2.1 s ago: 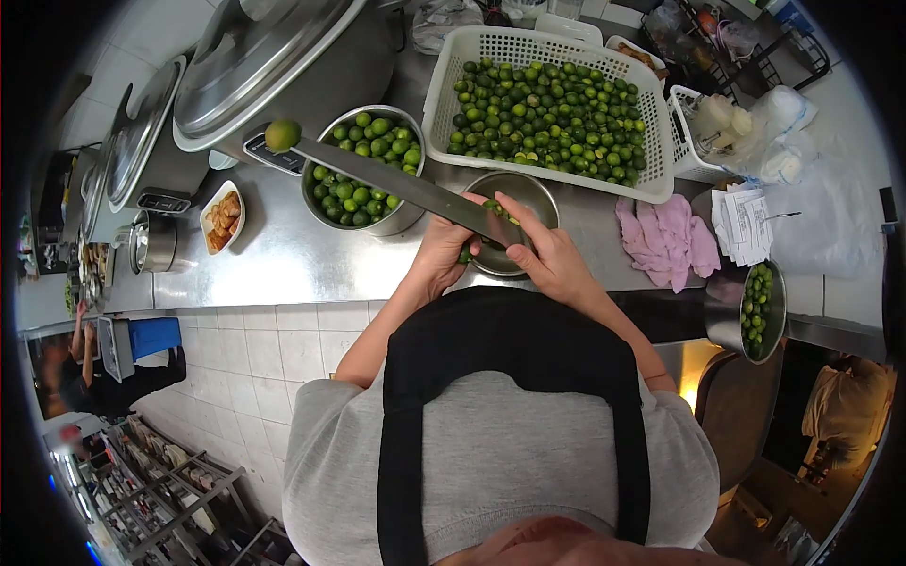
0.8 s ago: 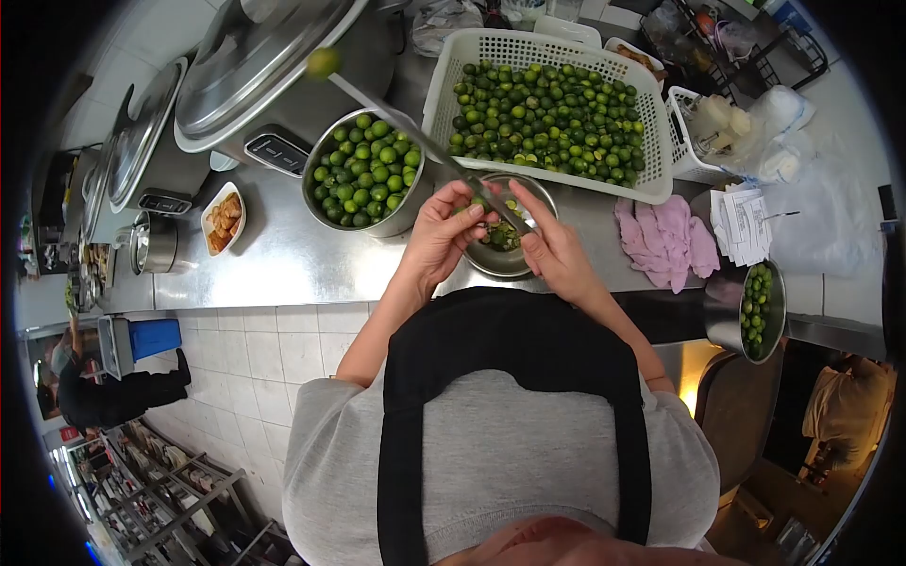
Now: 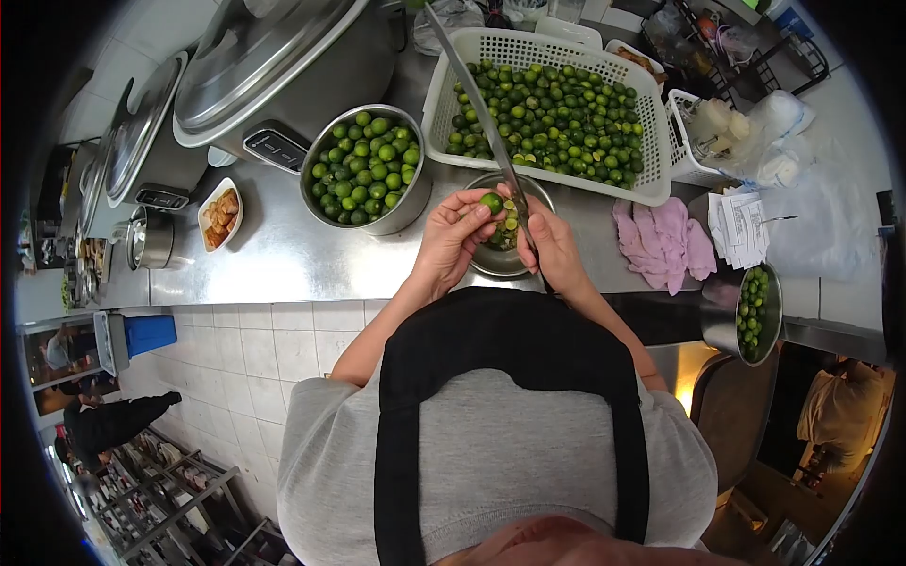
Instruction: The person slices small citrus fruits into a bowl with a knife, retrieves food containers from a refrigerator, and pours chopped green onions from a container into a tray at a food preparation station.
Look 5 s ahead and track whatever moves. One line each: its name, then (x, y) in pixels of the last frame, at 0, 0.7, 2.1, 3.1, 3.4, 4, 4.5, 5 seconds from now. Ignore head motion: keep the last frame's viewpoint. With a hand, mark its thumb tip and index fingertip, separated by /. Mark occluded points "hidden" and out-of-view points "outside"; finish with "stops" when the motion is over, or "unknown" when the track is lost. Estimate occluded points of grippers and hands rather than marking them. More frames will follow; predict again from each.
long kitchen knife with a lime on its tip: (490, 130) (496, 131) (460, 158) (493, 129) (422, 171) (467, 177) (470, 162) (516, 162)
handful of small green limes: (491, 204) (489, 203) (379, 164) (492, 193) (489, 196) hidden hidden hidden
left hand: (485, 206)/(486, 194) (490, 211)/(482, 192) (366, 159)/(377, 143) (487, 197)/(486, 185) (482, 204)/(480, 188) (353, 161)/(330, 134) (639, 376)/(676, 366) (593, 311)/(629, 288)
right hand: (524, 218)/(506, 196) (528, 210)/(501, 190) (523, 230)/(510, 201) (529, 208)/(502, 181) (505, 235)/(505, 182) (538, 249)/(535, 215) (535, 234)/(536, 200) (558, 233)/(557, 209)

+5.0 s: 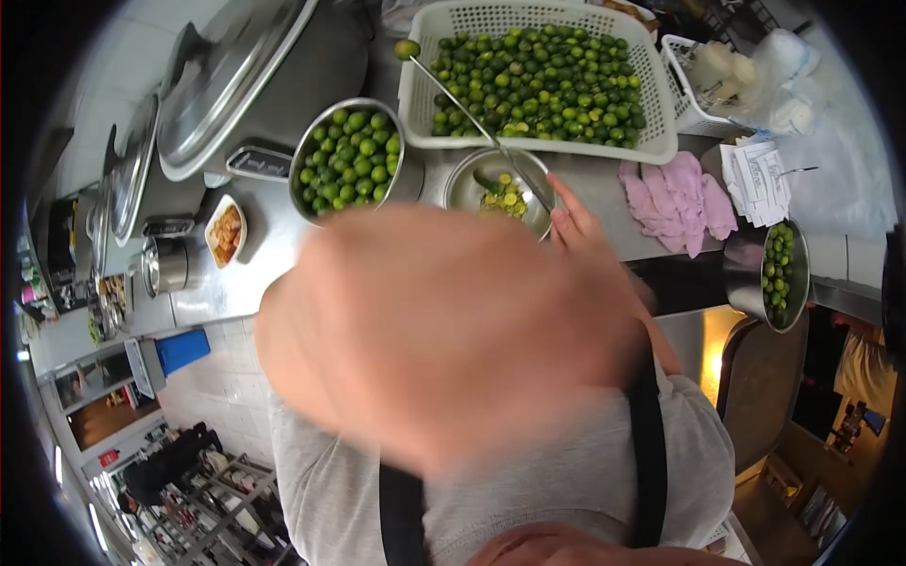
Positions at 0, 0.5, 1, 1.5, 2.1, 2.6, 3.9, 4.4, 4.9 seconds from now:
long kitchen knife with a lime on its tip: (490, 139) (508, 119) (543, 95) (514, 96) (597, 116) (543, 71) (503, 246) hidden hidden
left hand: (555, 322)/(596, 293) (546, 94)/(554, 78) (588, 106)/(594, 89) (615, 126)/(611, 105) (539, 51)/(542, 48) (420, 138)/(435, 116) (414, 437)/(405, 416) (482, 512)/(477, 493) (435, 546)/(421, 537)
right hand: (553, 207)/(552, 180) (565, 204)/(547, 166) (589, 199)/(567, 163) (580, 208)/(552, 169) (617, 153)/(631, 119) (596, 106)/(597, 55) (578, 402)/(616, 385) (607, 447)/(641, 436) (524, 522)/(546, 521)

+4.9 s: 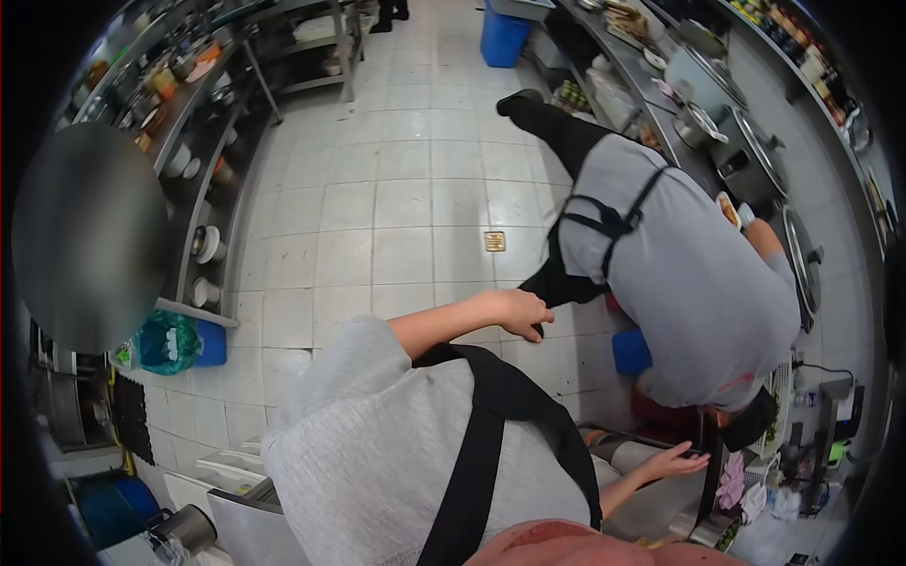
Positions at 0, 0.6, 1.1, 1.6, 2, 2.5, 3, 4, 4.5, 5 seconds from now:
white rectangular tray with green onion bits: hidden hidden outside outside outside outside outside outside outside (427, 200)
left hand: (535, 340)/(545, 320) (359, 293)/(373, 276) (417, 371)/(450, 373) (432, 394)/(474, 391) (477, 507)/(535, 478) outside (408, 565)/outside (461, 437)/(502, 424) (435, 438)/(482, 429) (309, 181)/(319, 143)
right hand: (691, 442)/(709, 454) (555, 484)/(581, 501) (437, 553)/outside unknown

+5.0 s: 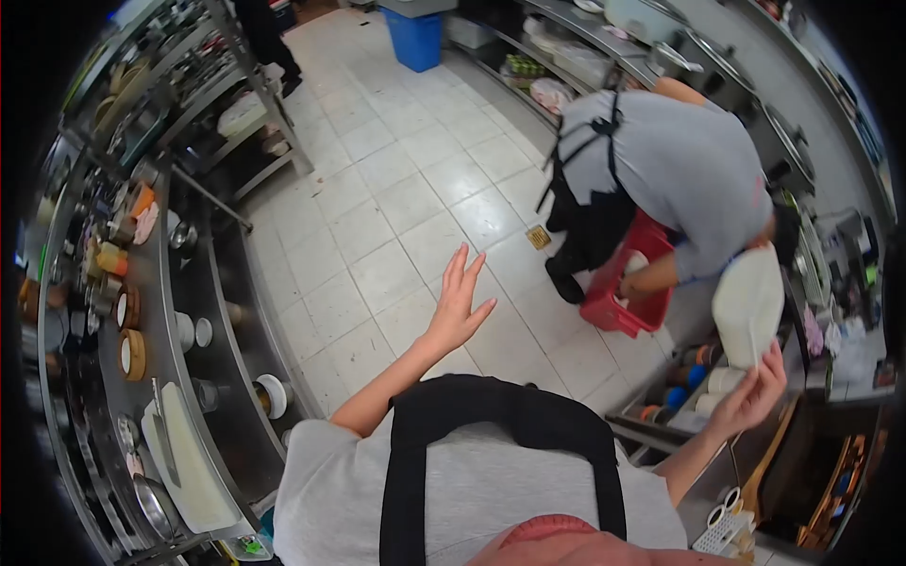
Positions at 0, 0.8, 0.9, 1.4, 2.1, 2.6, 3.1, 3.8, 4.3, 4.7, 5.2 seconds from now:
white rectangular tray with green onion bits: (747, 304) (372, 63) (362, 55) (382, 8) outside outside outside hidden hidden hidden hidden
left hand: (494, 302)/(484, 255) (362, 65)/(347, 71) (354, 58)/(338, 62) (374, 9)/(368, 15) (328, 5)/(325, 9) outside outside outside (287, 19)/(283, 22) (277, 17)/(274, 20) outside
right hand: (758, 366)/(757, 361) (404, 69)/(396, 48) (400, 59)/(393, 39) (394, 10)/outside outside outside outside (369, 8)/(374, 9) outside outside outside

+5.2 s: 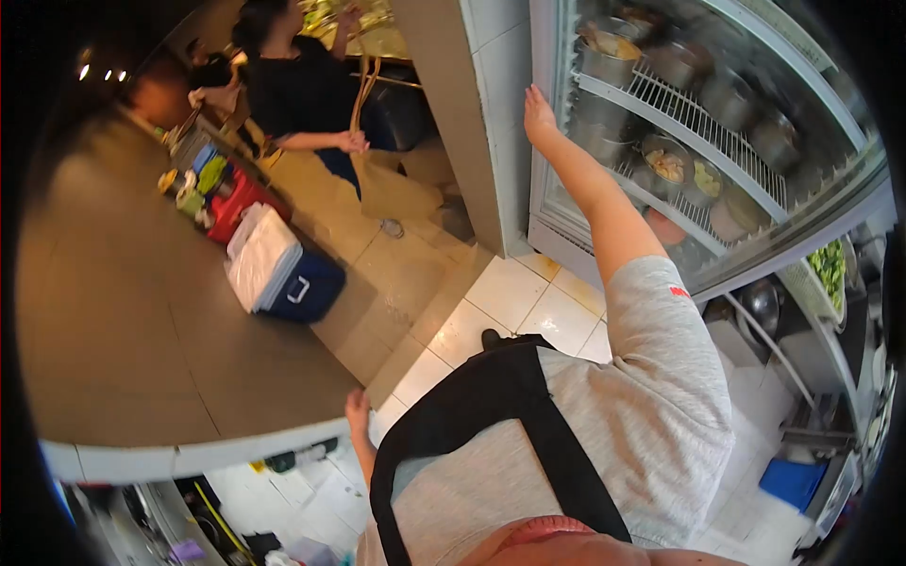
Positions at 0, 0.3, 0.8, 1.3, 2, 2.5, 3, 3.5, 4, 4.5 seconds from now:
glass refrigerator door: (687, 141) (686, 166) (687, 199) (742, 402) (822, 372) stops
white paper tub of pale food: hidden hidden hidden hidden hidden (746, 178) (746, 178) (746, 178) (744, 174) (731, 224)
left hand: (366, 394)/(359, 386) (357, 404)/(353, 398) (342, 297)/(343, 285) (450, 288)/(462, 277) (656, 246)/(665, 229) (649, 175)/(667, 170) (675, 174)/(677, 156) (720, 183)/(723, 169) (728, 174)/(732, 160) unknown
right hand: (533, 124)/(529, 109) (527, 117)/(526, 101) (486, 174)/(497, 166) (549, 434)/(559, 416) (647, 554)/(651, 549) (690, 307)/(687, 306) (692, 181)/(691, 182) (694, 248)/(699, 244) (739, 241)/(754, 233) (728, 236)/(742, 241)

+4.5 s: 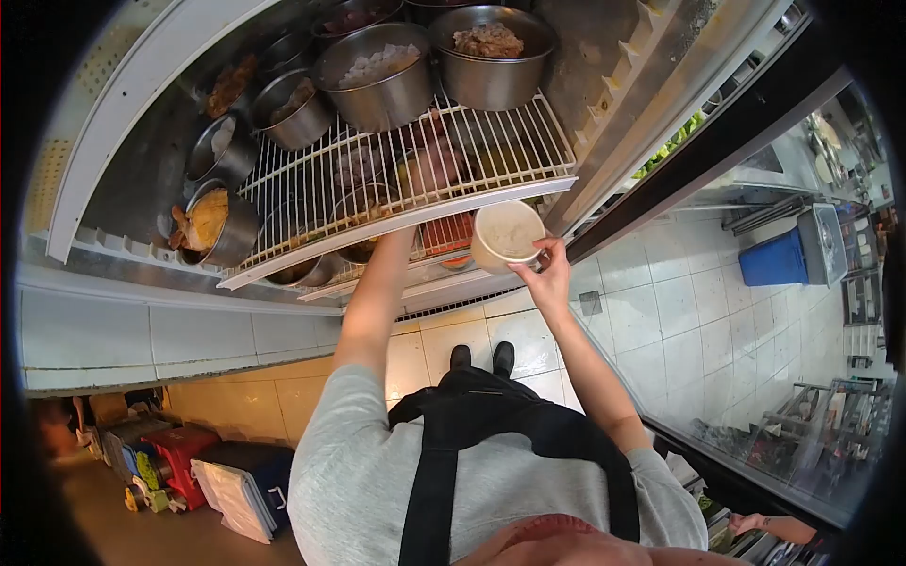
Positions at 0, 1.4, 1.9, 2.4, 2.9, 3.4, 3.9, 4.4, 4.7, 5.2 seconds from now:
glass refrigerator door: (743, 297) (743, 297) (743, 297) (743, 297) (743, 297) (743, 297) (745, 305) (730, 296) (735, 305) (728, 333)
white paper tub of pale food: (507, 235) (522, 255) (497, 184) (541, 273) (577, 320) (576, 338) (469, 399) (450, 480) (433, 501) (421, 408)
round lidded plastic container: (510, 167) (510, 167) hidden hidden hidden (482, 117) (482, 117) (482, 117) (482, 117) hidden
right hand: (511, 262)/(536, 243) (527, 286)/(546, 267) (504, 207)/(523, 188) (547, 301)/(565, 291) (581, 348)/(599, 337) (583, 370)/(606, 362) (813, 479)/(808, 496) (816, 445)/(815, 421) (809, 454)/(806, 439) (760, 523)/(760, 508)

